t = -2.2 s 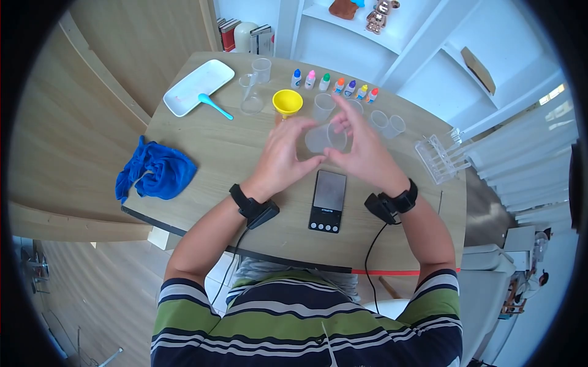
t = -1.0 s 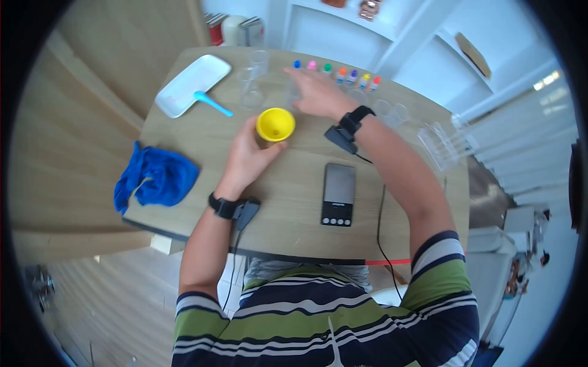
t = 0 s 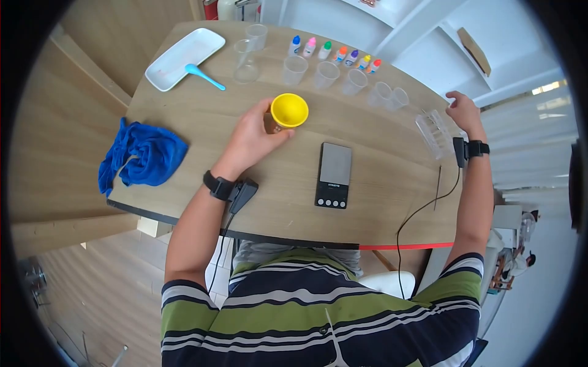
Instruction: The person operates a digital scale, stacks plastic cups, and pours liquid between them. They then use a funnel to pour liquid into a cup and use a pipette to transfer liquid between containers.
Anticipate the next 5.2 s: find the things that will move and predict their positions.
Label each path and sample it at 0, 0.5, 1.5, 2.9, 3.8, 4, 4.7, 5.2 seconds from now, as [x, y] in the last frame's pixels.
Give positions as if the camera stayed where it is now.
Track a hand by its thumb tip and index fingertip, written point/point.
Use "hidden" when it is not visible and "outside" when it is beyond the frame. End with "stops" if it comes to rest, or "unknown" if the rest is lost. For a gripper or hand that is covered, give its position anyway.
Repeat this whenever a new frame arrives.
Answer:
yellow funnel: [289, 111] [289, 111] [288, 111] [289, 56] [280, 58] [282, 60] [303, 70] [308, 68]
small glass beaker: [281, 125] [284, 124] [284, 124] [284, 124] [287, 117] [290, 115] [326, 48] [311, 54]
clear test tube: [447, 117] [460, 116] [262, 92] [257, 94] [255, 96] [255, 98] [264, 104] [265, 104]
left hand: [291, 131]/[279, 102] [274, 133]/[264, 88] [258, 103]/[253, 89] [258, 104]/[255, 91] [256, 103]/[250, 90] [257, 104]/[251, 90] [265, 109]/[262, 98] [265, 112]/[263, 100]
right hand: [451, 110]/[446, 96] [468, 104]/[465, 90] [275, 106]/[260, 52] [286, 86]/[296, 19] [281, 135]/[292, 103] [284, 130]/[294, 102] [333, 73]/[328, 29] [335, 74]/[314, 35]

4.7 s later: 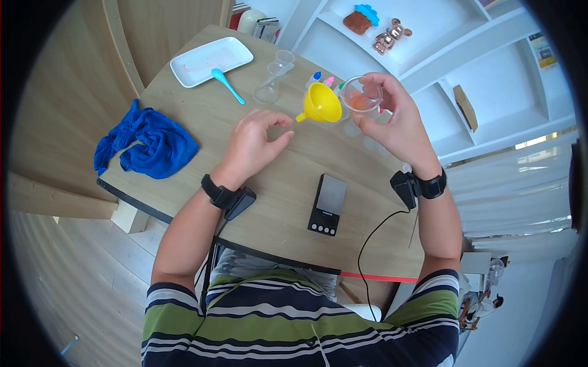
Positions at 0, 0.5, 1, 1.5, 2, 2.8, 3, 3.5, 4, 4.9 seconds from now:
small glass beaker: [361, 95] [348, 98] [343, 99] [342, 98] [344, 99] [338, 103] [337, 103] [339, 104] [340, 104] [354, 91]
right hand: [358, 116]/[363, 79] [361, 118]/[354, 82] [360, 119]/[349, 79] [362, 117]/[349, 78] [363, 115]/[346, 76] [362, 109]/[329, 77] [360, 111]/[327, 79] [359, 112]/[329, 79] [360, 111]/[328, 78] [366, 115]/[356, 75]

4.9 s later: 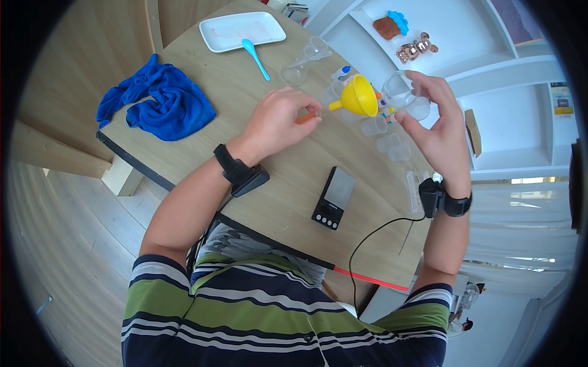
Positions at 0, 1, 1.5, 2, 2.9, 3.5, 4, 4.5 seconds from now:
yellow funnel: [356, 97] [333, 72] [329, 67] [348, 74] [327, 100] [327, 101] [366, 138] [364, 138]
small glass beaker: [401, 94] [320, 106] [320, 107] [320, 107] [317, 111] [318, 111] [357, 144] [354, 140]
clear test tube: [317, 114] [304, 95] [300, 91] [304, 97] [292, 81] [290, 80] [266, 57] [259, 55]
left hand: [314, 119]/[315, 112] [304, 103]/[303, 91] [303, 100]/[300, 89] [304, 104]/[302, 94] [294, 89]/[290, 79] [294, 88]/[290, 77] [272, 62]/[264, 55] [264, 62]/[259, 54]
right hand: [400, 119]/[401, 79] [309, 121]/[322, 95] [361, 73]/[367, 51] [342, 83]/[359, 49] [317, 109]/[334, 81] [315, 114]/[335, 76] [355, 148]/[372, 110] [356, 149]/[369, 110]

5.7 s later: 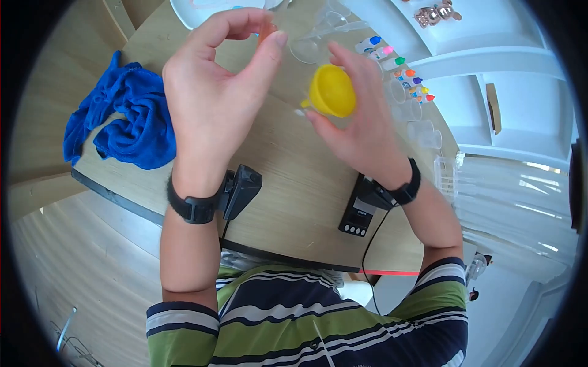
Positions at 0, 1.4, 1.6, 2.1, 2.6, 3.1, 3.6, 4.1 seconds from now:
yellow funnel: [332, 91] [304, 75] stops
small glass beaker: [317, 103] [289, 93] stops
clear test tube: [269, 26] [412, 142] [412, 140] [408, 143] [405, 146] [403, 144] [398, 136] [393, 110]
left hand: [277, 39]/[260, 20] [407, 148]/[418, 126] [410, 144]/[416, 128] [407, 149]/[408, 137] [402, 149]/[407, 134] [397, 149]/[405, 137] [393, 145]/[397, 131] [374, 139]/[366, 134]
right hand: [317, 111]/[331, 46] [436, 225]/[434, 229] [442, 230]/[440, 234] [434, 170]/[441, 148] [403, 151]/[411, 137] [408, 145]/[416, 133] [399, 138]/[403, 126] [391, 102]/[395, 94]

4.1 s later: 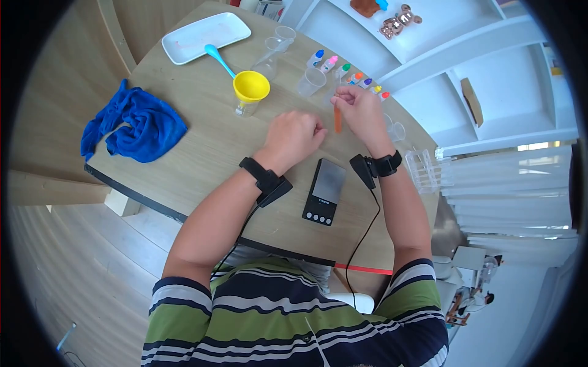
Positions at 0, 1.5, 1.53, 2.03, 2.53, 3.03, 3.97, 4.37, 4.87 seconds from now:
clear test tube: [338, 106] [344, 103] [344, 103] [342, 90] [340, 75] [338, 68] [328, 58] stops
right hand: [333, 99]/[338, 93] [337, 100]/[339, 91] [338, 100]/[340, 91] [343, 96]/[344, 87] [344, 79]/[336, 74] [343, 73]/[334, 66] [330, 67]/[331, 68] stops

